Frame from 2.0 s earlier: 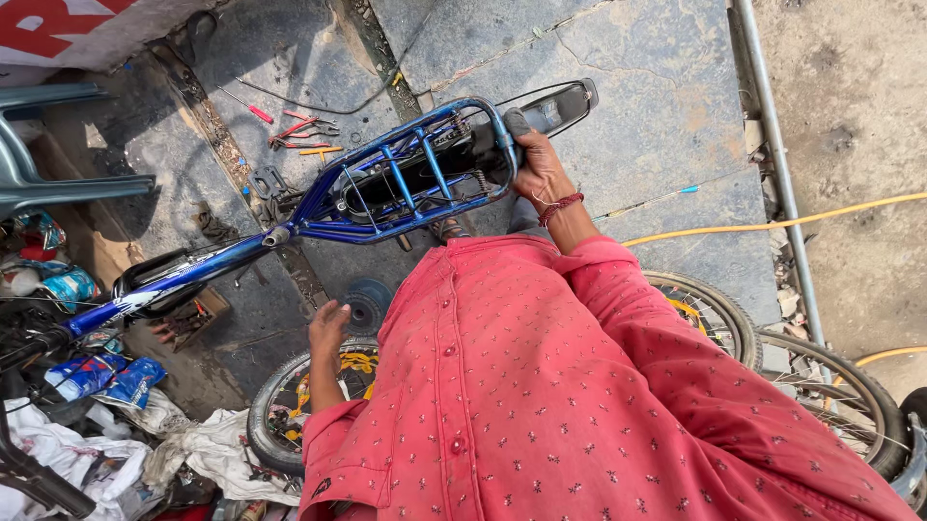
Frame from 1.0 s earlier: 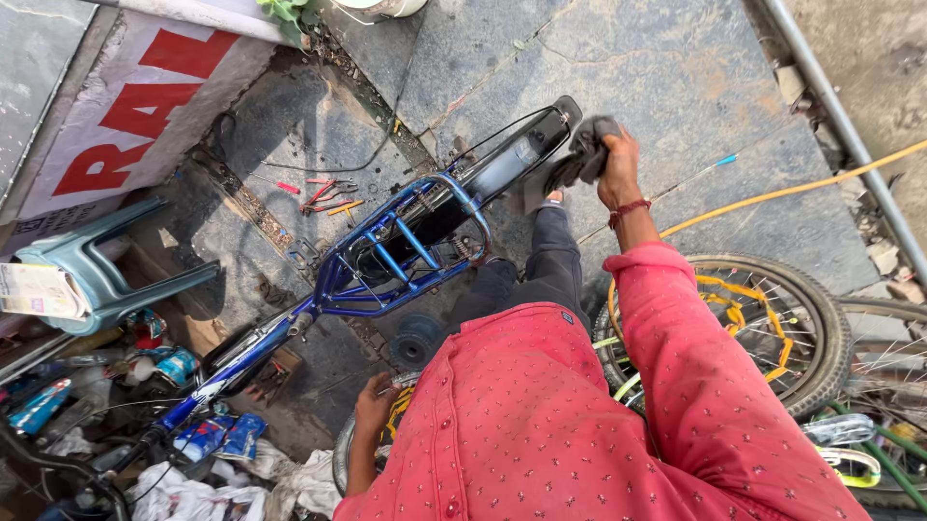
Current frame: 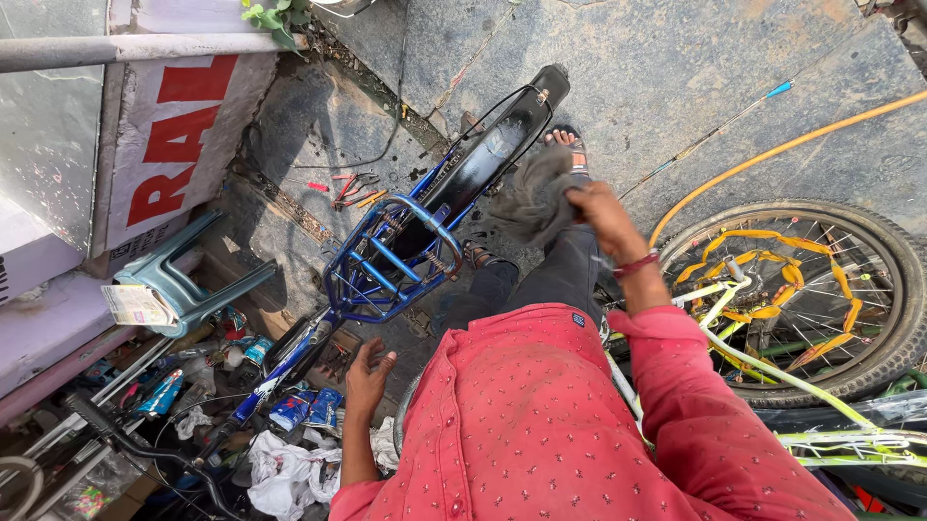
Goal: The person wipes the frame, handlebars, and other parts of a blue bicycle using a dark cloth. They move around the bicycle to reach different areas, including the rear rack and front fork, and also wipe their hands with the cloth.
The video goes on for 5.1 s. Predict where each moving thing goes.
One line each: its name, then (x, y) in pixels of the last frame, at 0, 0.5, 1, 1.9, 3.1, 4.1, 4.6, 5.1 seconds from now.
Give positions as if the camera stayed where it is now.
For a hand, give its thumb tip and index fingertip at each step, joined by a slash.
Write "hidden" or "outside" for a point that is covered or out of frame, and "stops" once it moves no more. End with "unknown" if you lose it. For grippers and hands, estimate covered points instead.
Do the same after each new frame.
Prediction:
dark grey cloth: (533, 198) (526, 156) (526, 251) (443, 239) (470, 322) (381, 340) (372, 328) (381, 284)
left hand: (395, 354)/(380, 339) (392, 374)/(378, 355) (398, 421)/(395, 406) (393, 414)/(386, 402) (427, 384)/(423, 372) (442, 410)/(441, 400) (425, 397)/(422, 388) (417, 423)/(416, 413)
right hand: (569, 192)/(566, 201) (503, 156)/(517, 168) (542, 228)/(538, 222) (437, 253)/(435, 248) (484, 326)/(478, 311) (361, 314)/(361, 306) (390, 333)/(386, 330) (384, 302)/(387, 295)

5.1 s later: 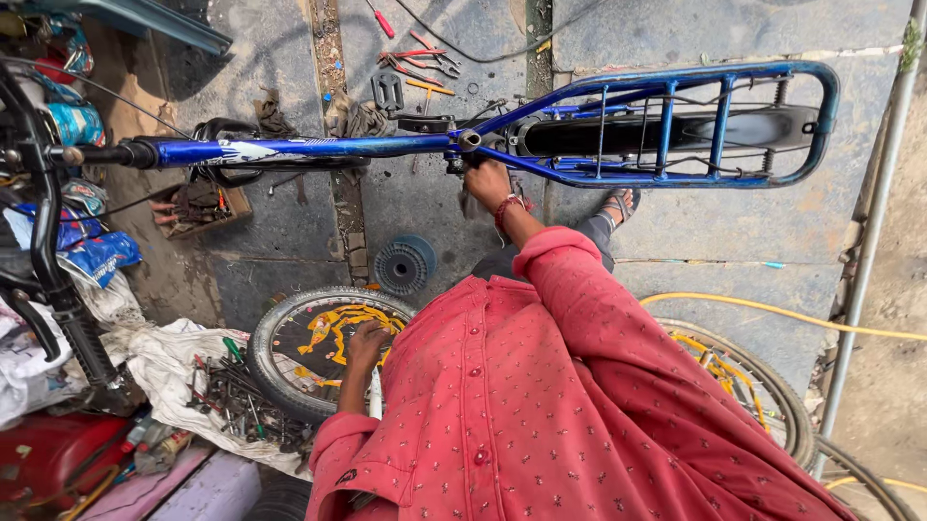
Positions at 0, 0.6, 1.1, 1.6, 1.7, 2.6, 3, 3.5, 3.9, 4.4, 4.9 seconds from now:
dark grey cloth: (479, 155) (506, 180) (521, 147) (500, 128) (496, 126) (540, 120) (508, 129) (515, 191) (523, 144) (491, 190) (507, 169)
left hand: (390, 326)/(381, 316) (383, 298)/(373, 285) (385, 313)/(379, 300) (377, 302)/(364, 290) (380, 305)/(368, 292) (389, 322)/(378, 309) (398, 322)/(390, 308) (398, 292)/(386, 278) (394, 302)/(385, 288) (406, 303)/(393, 290) (390, 345)/(380, 335)
right hand: (466, 175)/(470, 170) (479, 215)/(487, 187) (507, 197)/(511, 172) (493, 181)/(485, 136) (495, 188)/(481, 137) (504, 152)/(522, 124) (487, 190)/(491, 148) (520, 221)/(515, 207) (513, 171)/(526, 144) (487, 216)/(487, 206) (485, 191)/(510, 154)

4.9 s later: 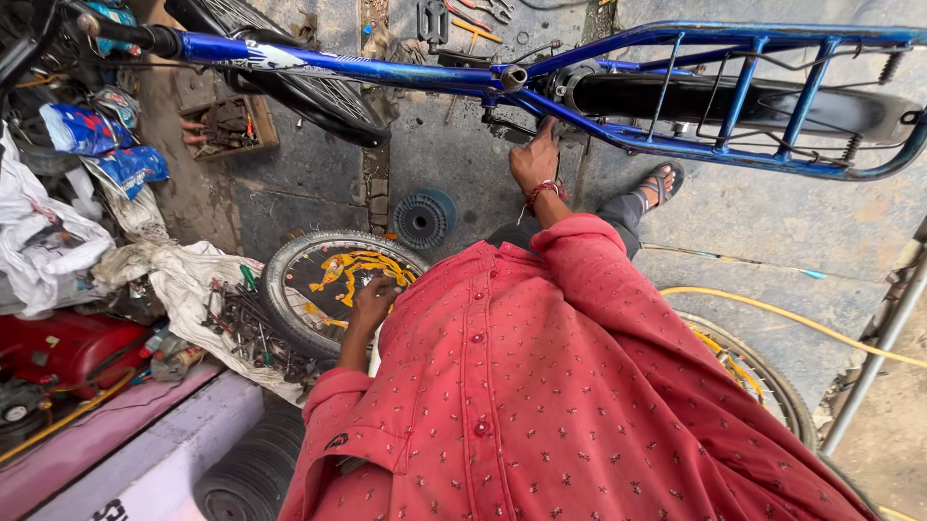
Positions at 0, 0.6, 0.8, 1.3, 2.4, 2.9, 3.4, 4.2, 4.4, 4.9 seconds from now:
dark grey cloth: (547, 124) (545, 131) (576, 144) (547, 147) (590, 137) (587, 137) (592, 138) (595, 133) (600, 121) (588, 140)
left hand: (399, 292)/(391, 281) (389, 259)/(379, 244) (381, 246)/(370, 231) (384, 248)/(374, 233) (374, 223)/(363, 201) (387, 240)/(384, 221) (394, 230)/(385, 209) (380, 243)/(369, 221) (375, 251)/(363, 230) (392, 250)/(382, 232)
right hand: (520, 146)/(553, 109) (523, 148)/(546, 112) (559, 163)/(569, 127) (535, 157)/(536, 148) (587, 106)/(584, 107) (591, 124)/(594, 118) (604, 125)/(603, 123) (583, 132)/(593, 118) (591, 122)/(599, 107) (574, 133)/(578, 139)

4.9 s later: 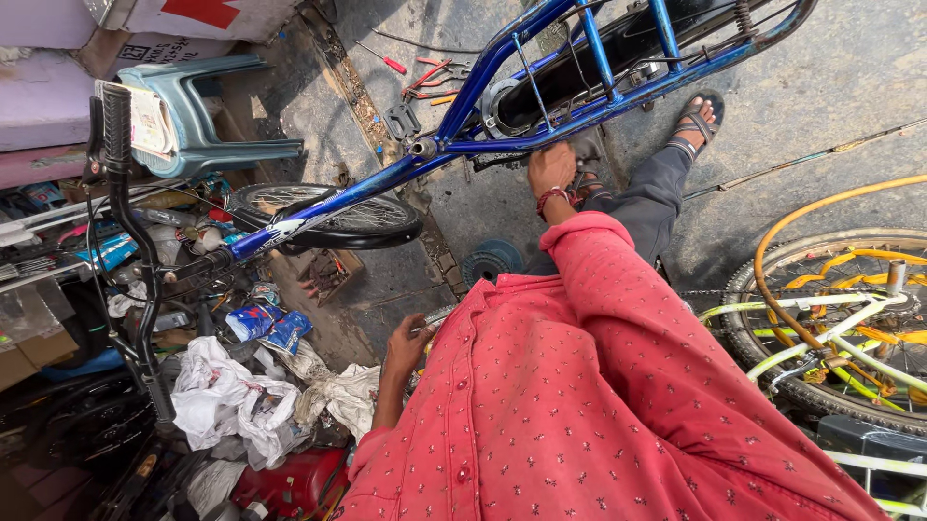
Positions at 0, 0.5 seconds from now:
dark grey cloth: (558, 145) (549, 179)
left hand: (433, 327)/(423, 315) (455, 309)/(450, 296)
right hand: (540, 148)/(549, 149) (568, 176)/(578, 181)

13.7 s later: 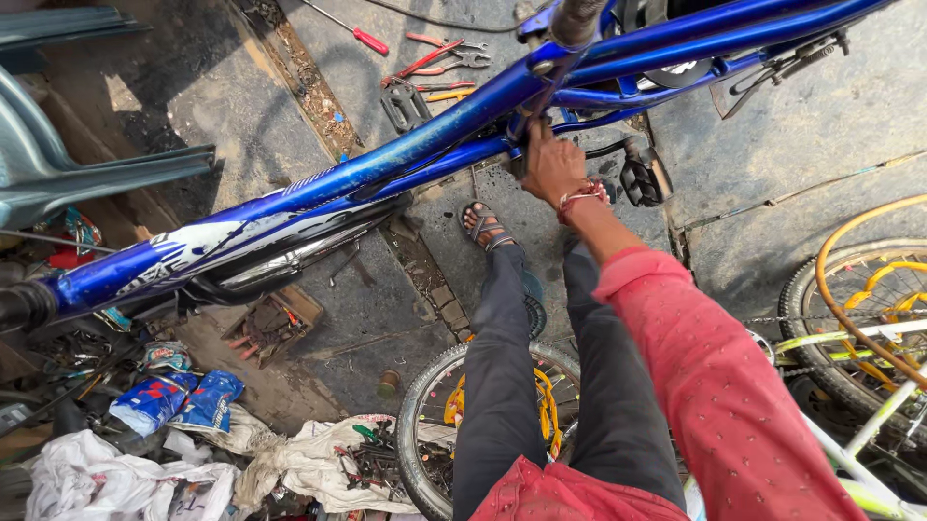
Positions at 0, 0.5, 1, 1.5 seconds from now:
dark grey cloth: (524, 151) (544, 146) (612, 310) (743, 270)
blue bicycle: hidden hidden (537, 154) (550, 241)
right hand: (528, 161)/(539, 120) (541, 151)/(547, 141) (661, 303)/(665, 298) (750, 335)/(758, 324)

